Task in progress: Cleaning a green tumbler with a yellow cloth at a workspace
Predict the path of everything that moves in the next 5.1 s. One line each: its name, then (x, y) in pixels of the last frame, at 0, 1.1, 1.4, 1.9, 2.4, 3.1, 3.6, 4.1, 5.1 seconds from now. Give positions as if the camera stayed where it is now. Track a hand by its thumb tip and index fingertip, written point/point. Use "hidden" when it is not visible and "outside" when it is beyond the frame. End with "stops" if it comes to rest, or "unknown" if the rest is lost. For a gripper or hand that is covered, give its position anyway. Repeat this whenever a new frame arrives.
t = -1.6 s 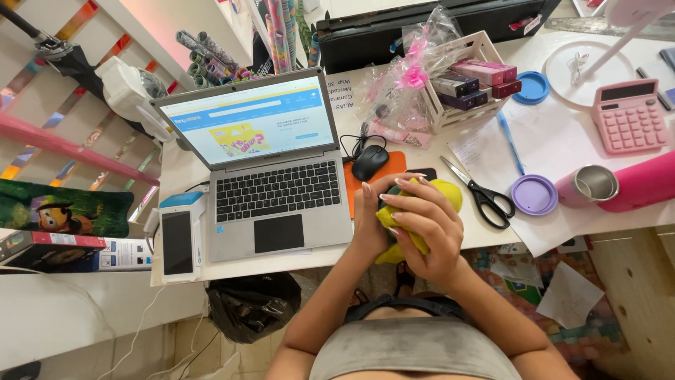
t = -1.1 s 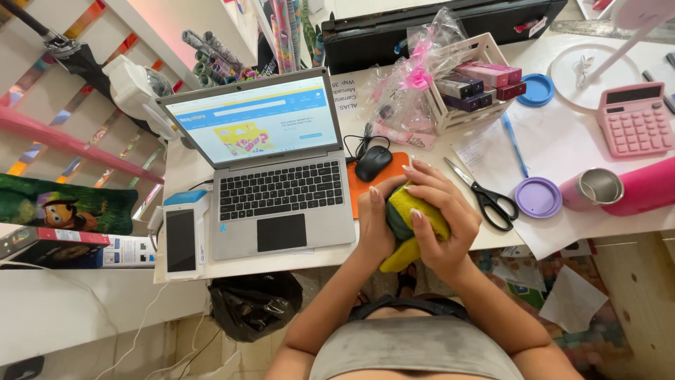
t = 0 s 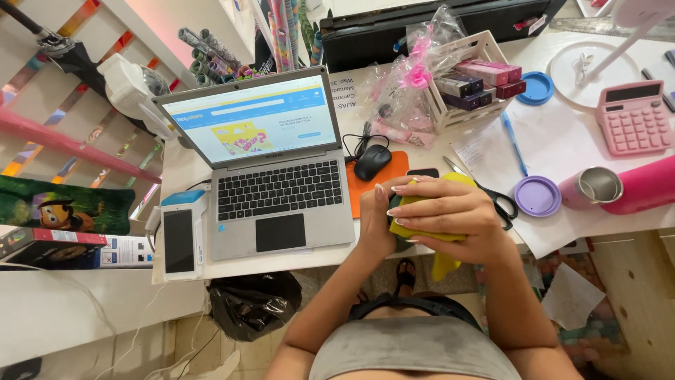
green tumbler: (401, 224) (399, 221) (398, 209) (399, 217) (400, 207) (400, 208) (400, 205) (401, 206) (403, 228)
yellow cloth: (435, 222) (431, 220) (412, 225) (431, 224) (415, 221) (416, 220) (412, 218) (412, 224) (414, 227)
right hand: (406, 233)/(399, 229) (401, 233)/(396, 224) (388, 212)/(397, 205) (401, 231)/(393, 229) (395, 216)/(408, 191) (398, 229)/(399, 203) (395, 230)/(410, 212) (393, 231)/(405, 215) (409, 254)/(394, 203)

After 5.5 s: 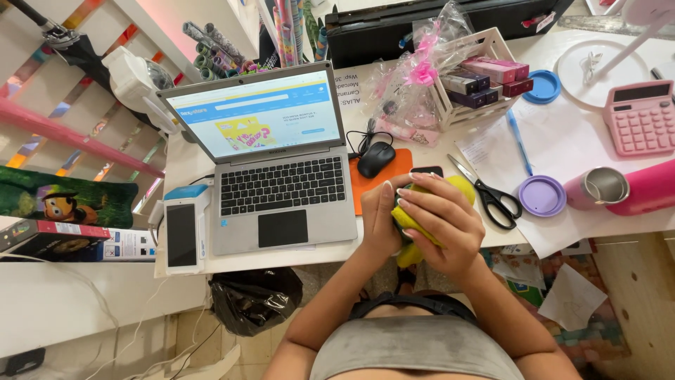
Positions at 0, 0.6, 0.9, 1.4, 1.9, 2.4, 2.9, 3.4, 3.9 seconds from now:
yellow cloth: (424, 222) (417, 223) (426, 233) (433, 215) (421, 222) (427, 238) (431, 214) (418, 230) (430, 214)
right hand: (401, 231)/(398, 205) (414, 236)/(410, 195) (414, 233)/(404, 206) (412, 239)/(396, 216) (418, 229)/(412, 186) (418, 224)/(406, 197) (408, 231)/(404, 216) (408, 223)/(398, 197) (416, 224)/(413, 187)

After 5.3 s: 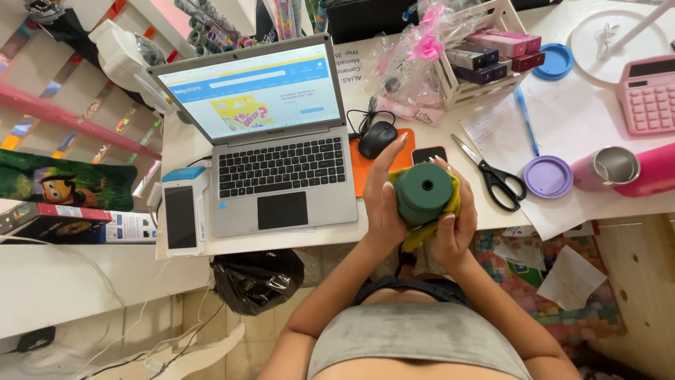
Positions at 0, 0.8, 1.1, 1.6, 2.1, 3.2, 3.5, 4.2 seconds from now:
green tumbler: (424, 194) (386, 191) (406, 223) (371, 238) (363, 278) (336, 237) (340, 184) (362, 146)
yellow cloth: (435, 217) (421, 216) (428, 193) (404, 241) (389, 232) (394, 246) (407, 170) (415, 170)
left hand: (384, 191)/(403, 142) (368, 170)/(368, 143) (428, 247)/(393, 183) (379, 268)/(361, 206) (375, 328)/(366, 244) (319, 284)/(364, 198) (380, 195)/(311, 130) (357, 131)/(351, 109)
right hand: (454, 219)/(450, 171) (421, 225)/(418, 175) (461, 215)/(435, 173) (404, 275)/(404, 254) (423, 232)/(387, 193) (373, 275)/(370, 194) (363, 197)/(393, 139) (402, 173)/(414, 137)

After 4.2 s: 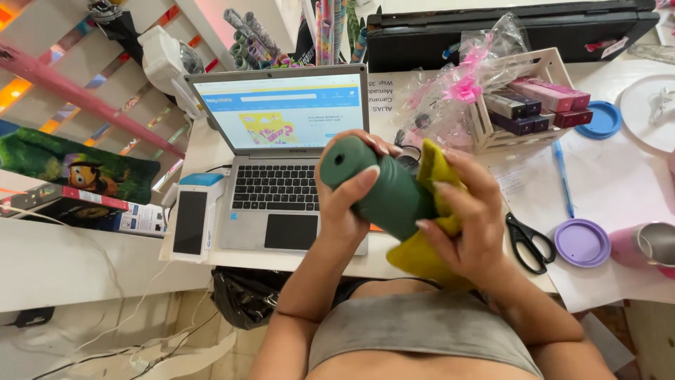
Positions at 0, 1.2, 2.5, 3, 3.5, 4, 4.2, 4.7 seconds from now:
green tumbler: (380, 190) (346, 136) (373, 155) (375, 165) (373, 175) (365, 164) (374, 174) (357, 165)
yellow cloth: (433, 222) (411, 185) (406, 212) (419, 207) (416, 206) (415, 205) (421, 209) (429, 190)
left hand: (377, 174)/(373, 148) (336, 121)/(337, 99) (392, 154)/(400, 127) (393, 174)/(392, 137) (390, 185)/(394, 150) (367, 162)/(374, 134) (387, 179)/(390, 146) (333, 175)/(343, 137)
right hand: (419, 222)/(438, 187) (374, 195)/(424, 158) (386, 219)/(406, 195) (420, 226)/(428, 184) (410, 228)/(418, 171) (409, 215)/(423, 178) (409, 234)/(428, 188) (426, 195)/(425, 163)

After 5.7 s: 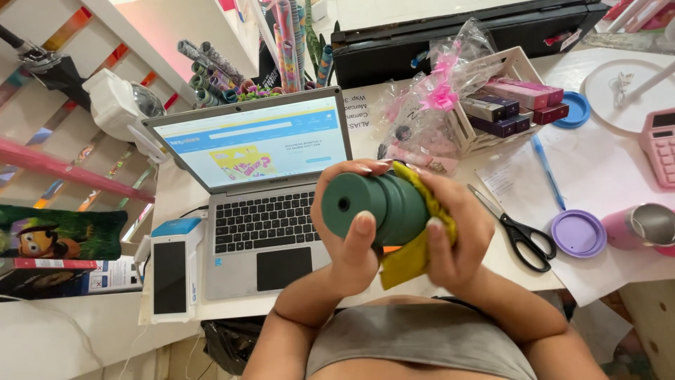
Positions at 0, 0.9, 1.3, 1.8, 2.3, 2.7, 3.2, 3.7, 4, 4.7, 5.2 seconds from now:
green tumbler: (376, 209) (353, 220) (359, 221) (343, 220) (363, 232) (357, 228) (353, 228) (363, 229) (376, 234) (378, 233) (370, 229)
yellow cloth: (420, 234) (415, 236) (422, 235) (407, 234) (413, 243) (410, 240) (408, 230) (416, 240) (418, 255) (418, 262) (414, 259)
left hand: (369, 218)/(367, 177) (317, 243)/(331, 187) (337, 249)/(340, 190) (322, 241)/(334, 188) (383, 255)/(375, 201) (357, 242)/(358, 194) (344, 256)/(344, 196) (367, 250)/(363, 197) (388, 252)/(384, 201) (387, 251)/(388, 199) (372, 249)/(373, 198)
right hand: (436, 230)/(421, 175) (405, 270)/(404, 205) (427, 233)/(413, 174) (391, 271)/(393, 219) (409, 271)/(413, 212) (413, 273)/(412, 224) (413, 251)/(409, 201) (419, 263)/(419, 210) (430, 267)/(427, 215) (430, 269)/(429, 219) (428, 254)/(417, 204)

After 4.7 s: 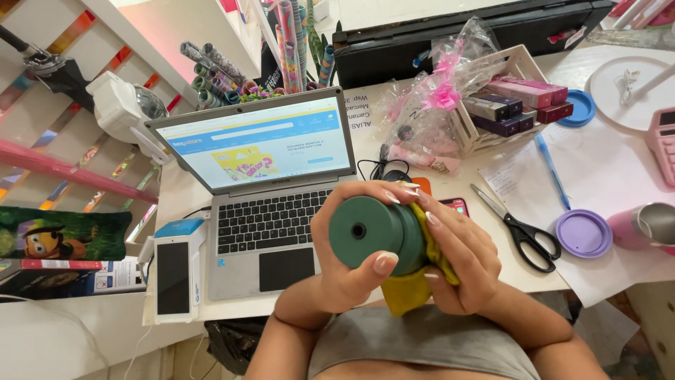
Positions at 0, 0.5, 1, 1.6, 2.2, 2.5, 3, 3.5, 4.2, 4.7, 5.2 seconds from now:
green tumbler: (379, 235) (370, 231) (356, 234) (378, 230) (358, 228) (370, 228) (366, 232) (378, 230) (379, 243) (365, 232) (384, 238)
yellow cloth: (420, 264) (415, 261) (415, 244) (431, 240) (419, 226) (423, 238) (429, 228) (432, 243) (447, 251) (431, 240) (445, 241)
left hand: (388, 254)/(389, 201) (372, 252)/(374, 200) (359, 259)/(359, 199) (396, 247)/(388, 198) (353, 259)/(348, 197) (380, 243)/(375, 196) (371, 264)/(363, 204) (393, 248)/(391, 198) (374, 282)/(380, 219) (342, 256)/(357, 204) (375, 266)/(378, 210)
right hand: (432, 271)/(431, 220) (430, 255)/(419, 205) (412, 296)/(439, 218) (391, 278)/(434, 220) (390, 267)/(424, 217) (405, 274)/(425, 219) (412, 268)/(426, 196) (396, 279)/(432, 211) (433, 268)/(404, 200) (399, 286)/(413, 198) (420, 278)/(415, 191)

